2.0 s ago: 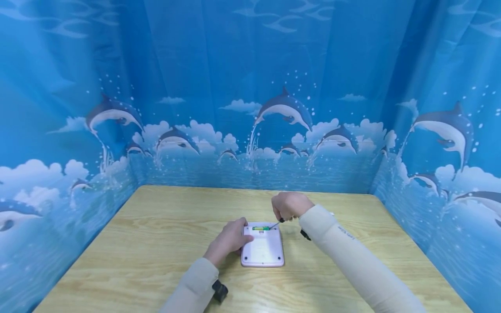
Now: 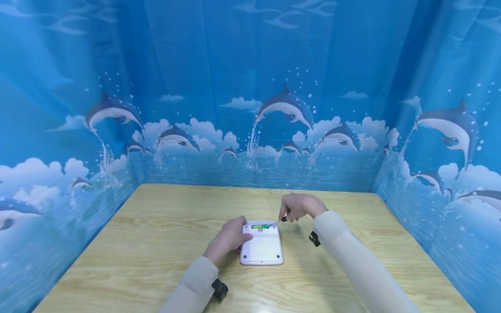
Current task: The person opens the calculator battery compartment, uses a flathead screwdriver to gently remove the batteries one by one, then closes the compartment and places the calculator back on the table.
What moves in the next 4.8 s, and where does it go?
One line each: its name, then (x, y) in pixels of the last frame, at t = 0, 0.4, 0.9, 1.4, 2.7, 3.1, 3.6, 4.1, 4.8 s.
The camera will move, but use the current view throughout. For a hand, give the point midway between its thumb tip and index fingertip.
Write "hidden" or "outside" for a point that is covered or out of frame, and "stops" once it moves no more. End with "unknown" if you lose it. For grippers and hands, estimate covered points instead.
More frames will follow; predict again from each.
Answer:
yellow-handled screwdriver: (284, 219) (286, 221) (286, 221) (287, 223) (312, 220) (318, 220) (328, 218) (336, 218) (350, 220)
right hand: (284, 220) (285, 222) (285, 223) (285, 224) (307, 223) (313, 223) (324, 222) (333, 222) (347, 223)

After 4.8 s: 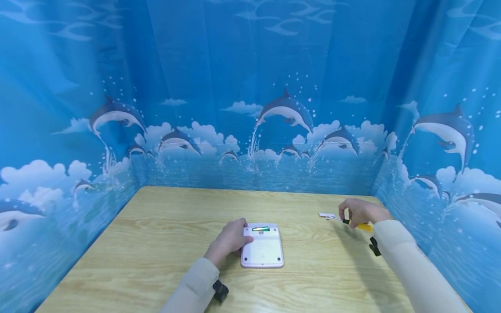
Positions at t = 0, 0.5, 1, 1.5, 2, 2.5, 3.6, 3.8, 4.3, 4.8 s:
yellow-handled screwdriver: (350, 223) (357, 227) (362, 230) (363, 233) (364, 233) stops
right hand: (347, 226) (355, 229) (361, 233) (365, 234) (366, 235) (368, 237) (369, 236) (368, 234) (364, 230) (348, 224)

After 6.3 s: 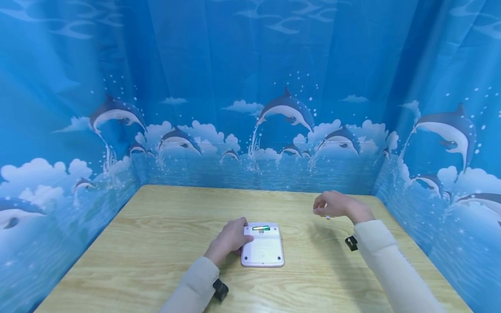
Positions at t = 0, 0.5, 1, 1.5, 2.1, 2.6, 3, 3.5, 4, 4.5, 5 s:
right hand: (312, 214) (298, 214) (287, 215) (275, 218) (266, 223) (260, 227) (258, 229) stops

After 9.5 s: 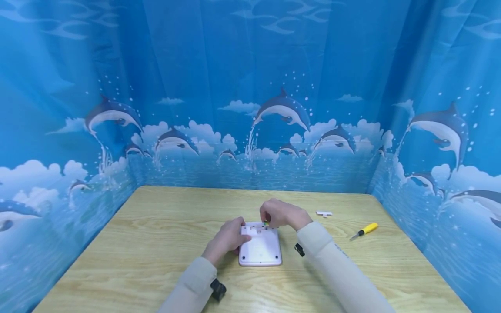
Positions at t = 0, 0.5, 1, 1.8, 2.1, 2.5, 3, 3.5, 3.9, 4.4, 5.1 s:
green battery: (268, 225) (272, 224) (277, 223) (279, 220) stops
right hand: (267, 225) (271, 224) (276, 222) (283, 220) (281, 218) (283, 217) (282, 216) (282, 217) (282, 218) stops

